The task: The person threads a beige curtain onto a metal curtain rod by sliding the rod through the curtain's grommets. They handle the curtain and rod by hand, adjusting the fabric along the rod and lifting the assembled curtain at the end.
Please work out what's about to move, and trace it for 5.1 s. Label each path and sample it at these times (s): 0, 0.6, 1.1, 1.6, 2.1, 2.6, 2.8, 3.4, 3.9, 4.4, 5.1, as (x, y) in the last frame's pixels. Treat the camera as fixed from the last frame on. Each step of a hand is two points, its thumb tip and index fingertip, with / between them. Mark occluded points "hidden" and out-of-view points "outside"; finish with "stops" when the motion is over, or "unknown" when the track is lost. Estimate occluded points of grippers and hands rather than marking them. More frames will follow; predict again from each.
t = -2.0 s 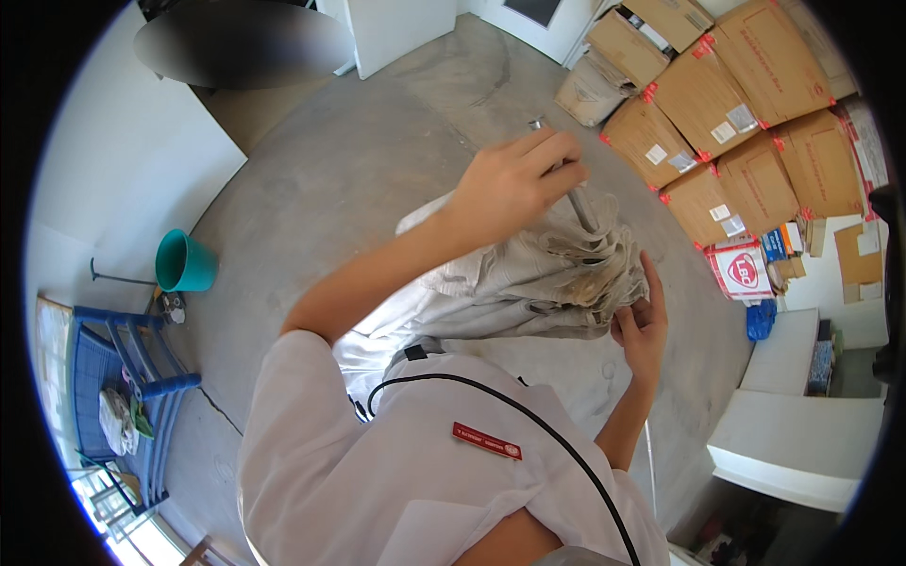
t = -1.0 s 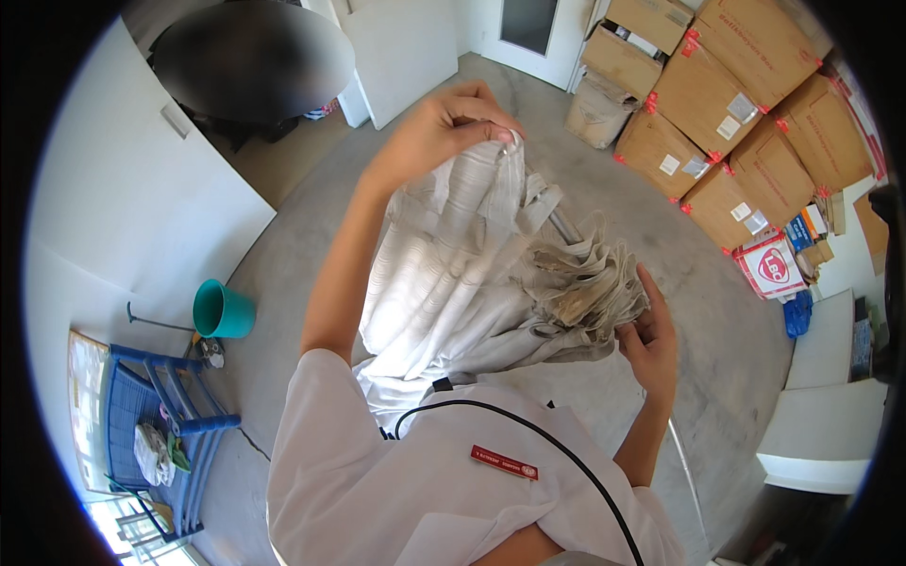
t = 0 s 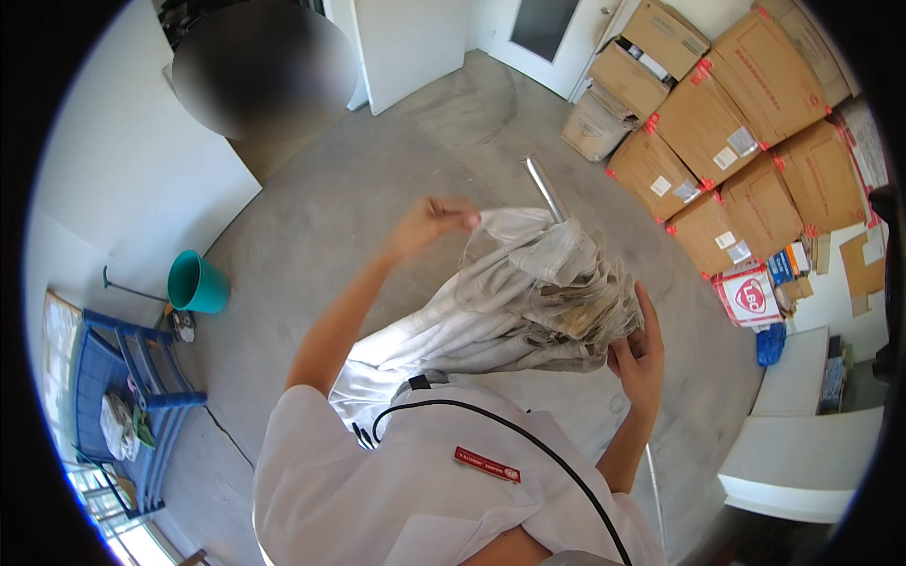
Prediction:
long metal curtain rod: (549, 198) (547, 190) (563, 203) (584, 227) (519, 240) (477, 227) (594, 419) (594, 501) (581, 469) (558, 493) (469, 446)
off-white curtain with frayed holes: (510, 304) (509, 308) (518, 309) (510, 305) (483, 281) (447, 307) (460, 311) (483, 368) (500, 450) (511, 485) (471, 426)
left hand: (475, 225)/(481, 225) (496, 227)/(499, 212) (531, 255)/(540, 235) (469, 174)/(479, 176) (477, 167)/(472, 156) (409, 225)/(425, 216) (466, 208)/(487, 214) (416, 288)/(439, 252) (409, 246)/(429, 238) (369, 272)/(378, 275) (337, 511)/(336, 511)
right hand: (614, 340)/(638, 286) (615, 344)/(640, 287) (619, 345)/(639, 289) (618, 349)/(640, 295) (560, 337)/(580, 290) (526, 317)/(545, 267) (517, 323)/(540, 269) (408, 366)/(454, 323) (593, 509)/(611, 498) (560, 509)/(586, 503) (477, 454)/(478, 451)

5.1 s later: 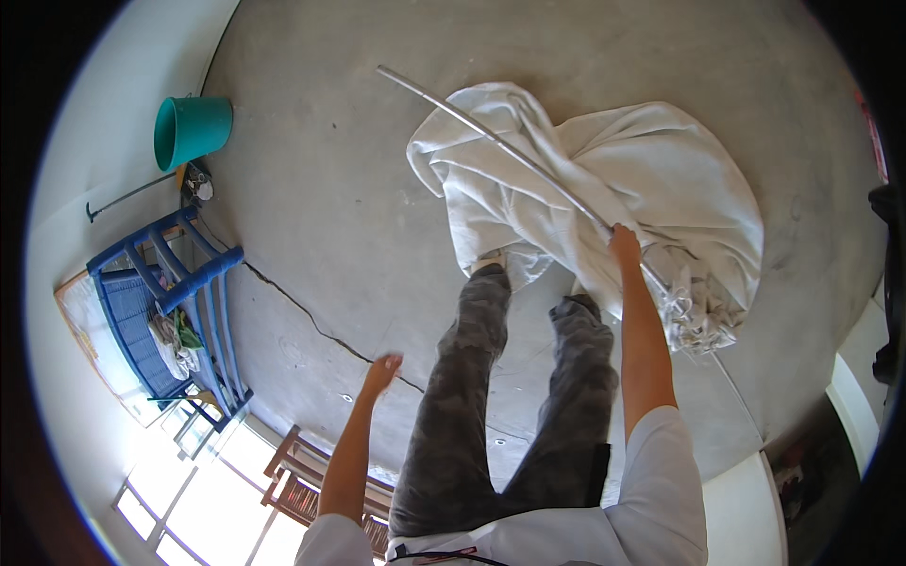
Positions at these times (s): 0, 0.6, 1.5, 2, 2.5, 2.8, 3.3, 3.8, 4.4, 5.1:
long metal curtain rod: (602, 224) (636, 298) stops
off-white curtain with frayed holes: (602, 191) (580, 210) stops
beige curtain with metal grommets: (170, 344) (170, 344) (170, 344) (170, 344) (170, 344) (175, 348) (129, 389) (141, 403) (157, 446) (147, 479)
left hand: (408, 358)/(409, 355) (337, 411)/(348, 405) (281, 447)/(285, 440) (245, 423)/(250, 420) (196, 364)/(188, 359) (185, 352)/(182, 347) (118, 398)/(119, 391) (118, 416)/(118, 402) (155, 312)/(164, 292) (92, 433)/(69, 421)
right hand: (619, 236)/(619, 230) (549, 430)/(548, 418) (431, 450)/(430, 442) (337, 432)/(340, 427) (240, 401)/(242, 395) (295, 477)/(300, 474) (270, 438)/(273, 432) (205, 433)/(208, 423) (179, 469)/(179, 460) unknown

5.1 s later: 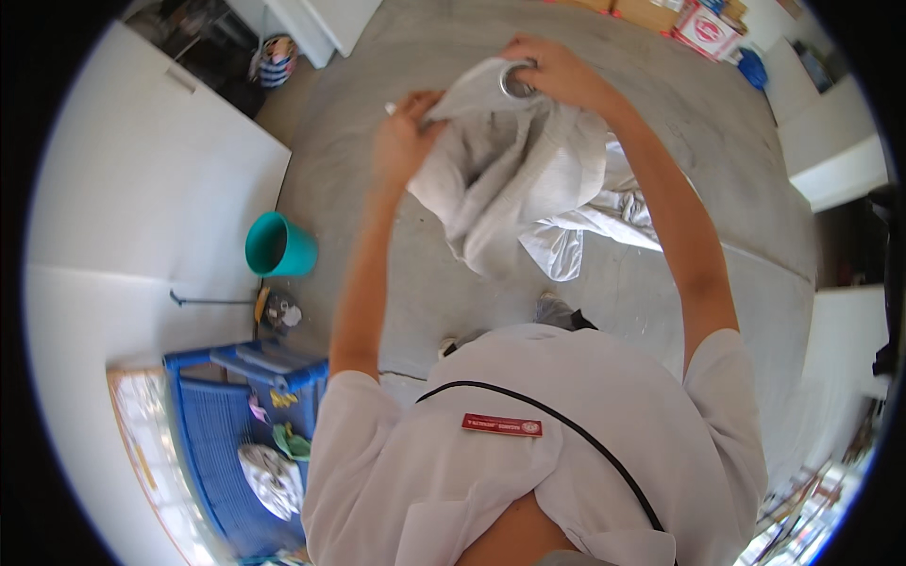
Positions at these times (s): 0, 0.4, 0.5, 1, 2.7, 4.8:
beige curtain with metal grommets: (503, 167) (428, 99) (415, 97) (347, 130) (328, 211) (331, 150)
left hand: (450, 122)/(442, 93) (252, 4)/outside (155, 36)/(154, 33) (167, 29)/(176, 22) (253, 177)/(211, 126) unknown
right hand: (515, 75)/(499, 58) (464, 25)/(450, 17) (496, 27)/(491, 9) (267, 71)/(274, 50) (244, 113)/(249, 121) (312, 186)/(324, 152)

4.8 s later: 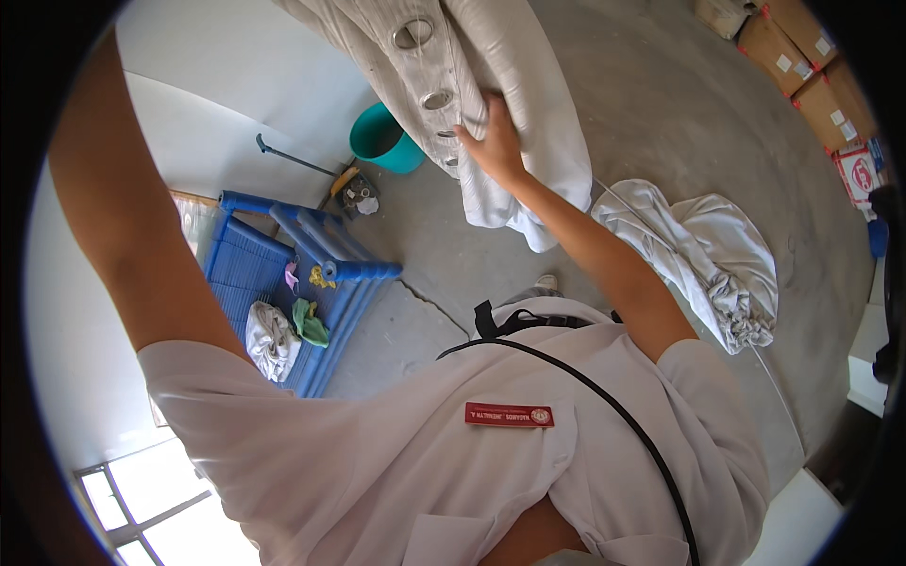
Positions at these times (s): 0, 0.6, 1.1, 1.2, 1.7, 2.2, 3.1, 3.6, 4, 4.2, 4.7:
long metal curtain rod: (722, 294) (722, 294) (722, 294) (722, 294) (722, 294) (722, 294) (722, 294) (722, 294) (722, 294) (722, 294) (670, 231)
beige curtain with metal grommets: (488, 92) (394, 108) (369, 159) (434, 155) (516, 201) (453, 190) (499, 170) (504, 166) (532, 164) (538, 175) (553, 158)
right hand: (455, 125)/(483, 95) (458, 123)/(479, 96) (560, 92)/(549, 90) (567, 81)/(558, 77) (510, 208)/(503, 175) (513, 202)/(501, 185) (523, 210)/(511, 186) (505, 185)/(511, 179) (572, 162)/(570, 165) (608, 202)/(611, 201) (604, 205)/(608, 205)

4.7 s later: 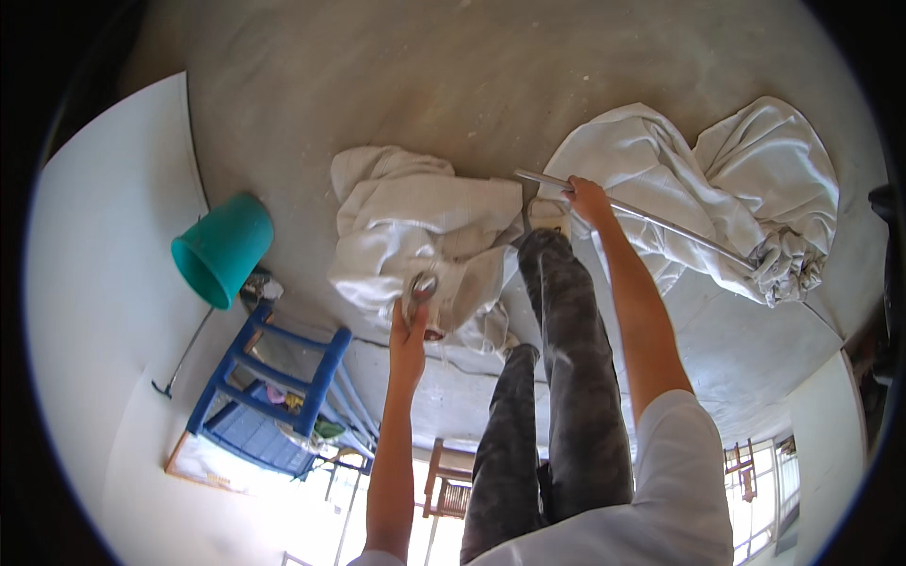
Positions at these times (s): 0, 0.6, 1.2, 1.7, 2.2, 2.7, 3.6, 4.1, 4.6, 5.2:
long metal curtain rod: (694, 236) (767, 354) (817, 446) (818, 443) (818, 449) (827, 451) (814, 433) (835, 427) (820, 433) (826, 434)
beige curtain with metal grommets: (418, 248) (406, 546) outside outside outside outside outside outside outside outside
left hand: (419, 309)/(416, 294) (549, 539)/(523, 550) outside outside unknown
right hand: (561, 195)/(568, 185) (633, 545)/(680, 548) unknown

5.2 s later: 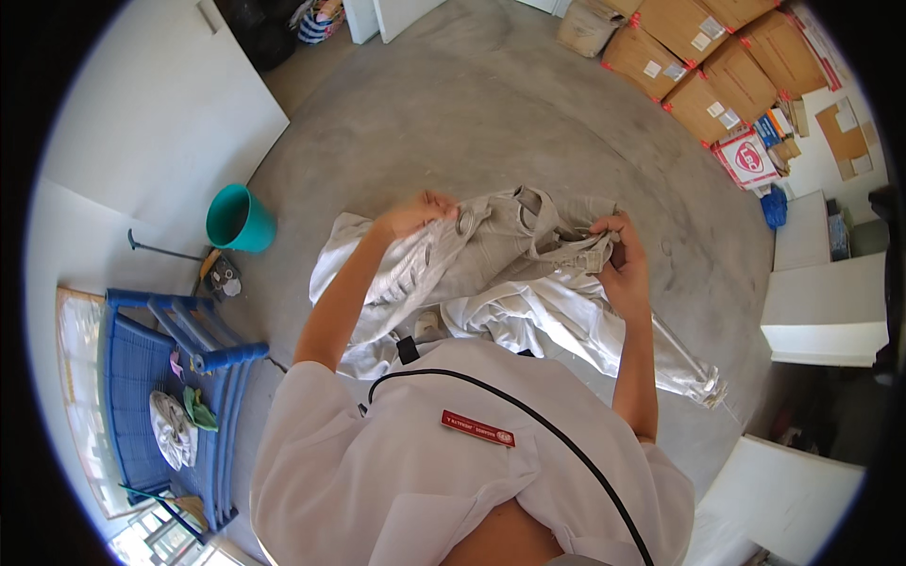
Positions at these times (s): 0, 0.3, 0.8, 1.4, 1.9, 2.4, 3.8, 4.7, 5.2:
long metal curtain rod: (670, 335) (659, 332) (648, 319) (662, 329) (659, 327) (656, 327) (655, 313) (656, 332) (658, 337)
beige curtain with metal grommets: (460, 252) (448, 245) (414, 267) (441, 264) (458, 258) (443, 261) (441, 247) (476, 263) (459, 270)
left hand: (456, 211)/(462, 213) (480, 166)/(478, 169) (531, 253)/(521, 243) (442, 209)/(466, 198) (536, 204)/(543, 207) (448, 222)/(455, 215) (471, 264)/(464, 250) (540, 210)/(549, 208) (465, 245)/(469, 227)
right hand: (596, 255)/(593, 228) (582, 253)/(577, 223) (581, 246)/(579, 222) (596, 246)/(592, 222) (594, 254)/(592, 231) (593, 250)/(592, 227) (590, 236)/(591, 212) (589, 254)/(589, 232) (600, 258)/(598, 236)

